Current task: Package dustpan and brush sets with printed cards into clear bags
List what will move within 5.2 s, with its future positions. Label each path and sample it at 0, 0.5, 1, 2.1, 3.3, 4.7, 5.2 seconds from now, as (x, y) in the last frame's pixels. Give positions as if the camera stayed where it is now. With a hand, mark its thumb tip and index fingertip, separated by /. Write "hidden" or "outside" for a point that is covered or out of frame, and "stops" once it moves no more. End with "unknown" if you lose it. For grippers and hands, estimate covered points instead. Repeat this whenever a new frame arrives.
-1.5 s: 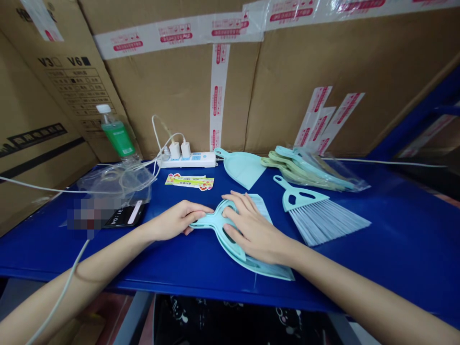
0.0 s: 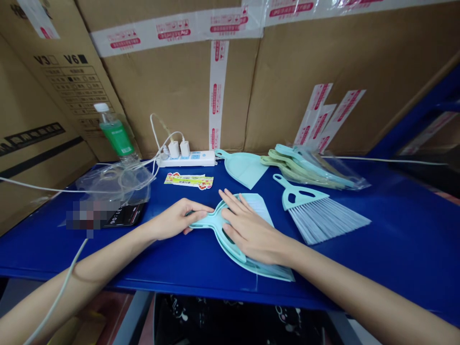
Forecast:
light blue dustpan: (243, 240) (243, 240) (239, 238) (236, 241) (231, 238) stops
light blue hand brush: (243, 238) (242, 238) (237, 235) (232, 234) (227, 230) stops
yellow-green printed card: (190, 181) (190, 181) (190, 181) (190, 181) (192, 181) (235, 207) (240, 221)
left hand: (212, 215)/(219, 214) (212, 216)/(218, 214) (207, 215)/(214, 213) (202, 216)/(203, 225) (204, 200)/(206, 203) (231, 257)/(250, 232) (231, 291)/(254, 262)
right hand: (222, 225)/(220, 227) (223, 226)/(221, 226) (227, 219)/(226, 215) (249, 224)/(246, 232) (252, 255)/(245, 261) (263, 265)/(261, 270) (273, 265)/(277, 273)

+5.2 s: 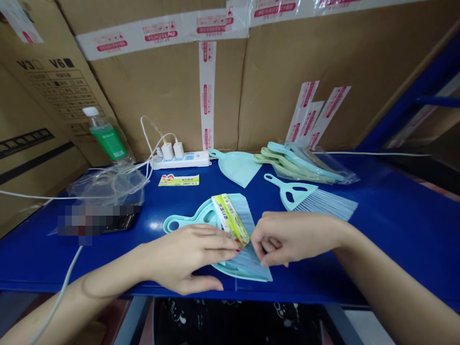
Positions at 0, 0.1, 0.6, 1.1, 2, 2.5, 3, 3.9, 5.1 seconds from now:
yellow-green printed card: (231, 220) (235, 225) (240, 231) (240, 232) (239, 233) (238, 232) (238, 232) (239, 229) (240, 226)
left hand: (224, 291)/(247, 261) (224, 294)/(246, 266) (221, 292)/(242, 271) (221, 292)/(238, 273) (234, 300)/(253, 278) (239, 310)/(258, 278) (236, 296)/(256, 291) (219, 257)/(222, 259) (151, 193)/(156, 193)
right hand: (266, 263)/(270, 271) (264, 252)/(270, 260) (242, 242)/(231, 208) (242, 246)/(231, 205) (240, 245)/(230, 205) (241, 244)/(230, 205) (240, 244)/(230, 204) (243, 233)/(232, 198) (234, 206)/(232, 188)

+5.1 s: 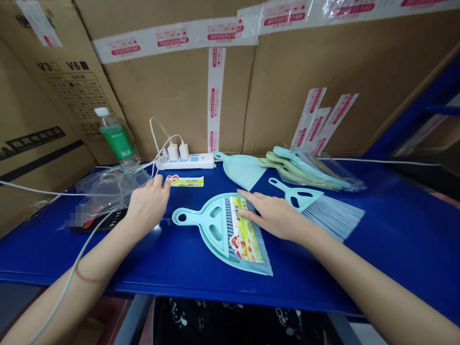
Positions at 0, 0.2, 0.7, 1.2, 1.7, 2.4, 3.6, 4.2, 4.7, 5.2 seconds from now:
light blue dustpan: (229, 234) (228, 235) (228, 234) (233, 238) (240, 238) (233, 239) (229, 219) (228, 219) (231, 216) (225, 220)
light blue hand brush: (226, 228) (226, 229) (225, 228) (231, 232) (238, 231) (231, 232) (227, 214) (226, 215) (230, 211) (223, 214)
yellow-green printed card: (244, 229) (244, 230) (244, 229) (250, 235) (257, 234) (252, 235) (242, 215) (241, 214) (245, 211) (238, 214)
clear plastic bag: (115, 189) (117, 190) (127, 199) (139, 201) (152, 212) (148, 217) (146, 217) (152, 217) (163, 212) (177, 220)
left hand: (158, 192)/(161, 193) (150, 193)/(152, 196) (162, 203)/(162, 210) (171, 217)/(176, 222) (187, 235)/(197, 212) (197, 227)/(199, 214) (171, 211)/(176, 193) (175, 210)/(181, 189) (178, 197)/(184, 182) (193, 202)/(199, 192)
right hand: (239, 209)/(236, 191) (242, 203)/(236, 191) (245, 197)/(236, 192) (250, 194)/(244, 200) (256, 191)/(252, 198) (249, 192)/(247, 200) (243, 202)/(235, 186) (243, 202)/(235, 186) (246, 199)/(236, 180) (241, 201)/(234, 186)

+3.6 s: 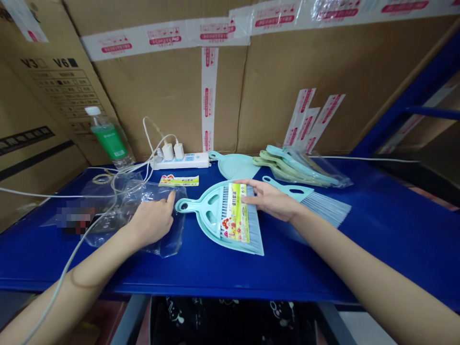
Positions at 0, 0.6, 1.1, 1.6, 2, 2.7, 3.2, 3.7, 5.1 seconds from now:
light blue dustpan: (224, 218) (223, 218) (225, 214) (220, 218) (222, 217) (214, 225) (215, 225) (203, 224) (188, 223)
light blue hand brush: (222, 213) (221, 213) (225, 210) (218, 212) (220, 212) (213, 220) (215, 219) (202, 218) (188, 218)
yellow-green printed card: (236, 213) (235, 212) (239, 209) (232, 212) (234, 211) (227, 220) (228, 220) (226, 220) (207, 220)
clear plastic bag: (140, 218) (146, 217) (158, 212) (171, 219) (172, 218) (186, 221) (191, 222) (194, 224) (195, 228)
left hand: (166, 211)/(171, 193) (170, 210)/(176, 189) (173, 197)/(179, 181) (188, 202)/(194, 191) (147, 197)/(153, 191) (164, 201)/(173, 183) (165, 204)/(177, 192) (156, 199)/(166, 190) (140, 200)/(150, 199)
right hand: (237, 200)/(229, 185) (237, 200)/(229, 185) (240, 197)/(231, 179) (235, 200)/(228, 185) (237, 199)/(228, 182) (230, 205)/(223, 190) (227, 202)/(223, 192) (228, 207)/(226, 192) (226, 212)/(225, 196)

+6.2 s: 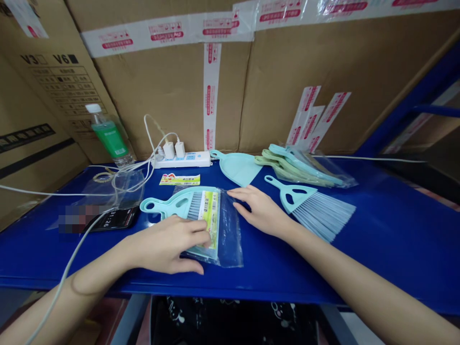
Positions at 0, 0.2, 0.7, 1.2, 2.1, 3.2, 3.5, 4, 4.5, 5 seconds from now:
light blue dustpan: (190, 222) (191, 224) (195, 222) (206, 219) (220, 210) (225, 211) (226, 210) stops
light blue hand brush: (190, 216) (192, 216) (196, 216) (206, 214) (219, 205) (224, 207) (225, 206) stops
yellow-green printed card: (209, 219) (211, 221) (214, 226) (219, 232) (226, 224) (228, 225) (228, 225) stops
clear plastic bag: (200, 227) (201, 229) (206, 232) (214, 236) (225, 228) (228, 226) (228, 226) (227, 222) stops
left hand: (204, 265)/(203, 253) (197, 258)/(203, 259) (195, 259)/(203, 276) (197, 261)/(198, 280) (193, 229)/(192, 248) (193, 220)/(192, 236) (195, 218)/(191, 235) (192, 216)/(191, 228) (200, 229)/(206, 229) (203, 235)/(213, 237)
right hand: (235, 203)/(220, 198) (239, 201)/(227, 202) (242, 204)/(233, 198) (255, 212)/(251, 215) (274, 232)/(246, 208) (264, 234)/(240, 204) (262, 239)/(243, 209) (256, 232)/(243, 206) (258, 236)/(246, 209) (259, 238)/(245, 208)

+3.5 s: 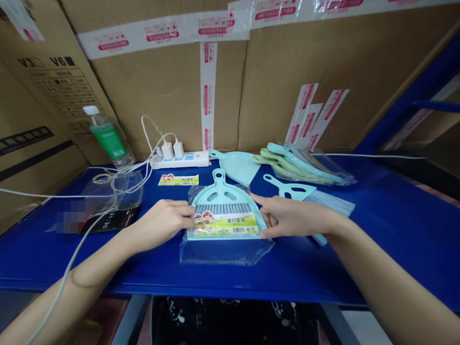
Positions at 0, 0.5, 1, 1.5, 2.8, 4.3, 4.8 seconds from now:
clear plastic bag: (226, 225) (225, 221) (226, 220) (226, 220) (227, 219) (227, 213) (227, 212)
left hand: (192, 218)/(189, 235) (190, 216)/(189, 229) (198, 229)/(204, 229) (201, 235)/(211, 237) (195, 241)/(201, 244) (204, 231)/(199, 239) (204, 231)/(199, 239)
right hand: (260, 238)/(241, 208) (254, 231)/(241, 205) (256, 236)/(244, 208) (257, 237)/(243, 208) (261, 239)/(244, 211) (259, 234)/(262, 230) (244, 217)/(262, 237)

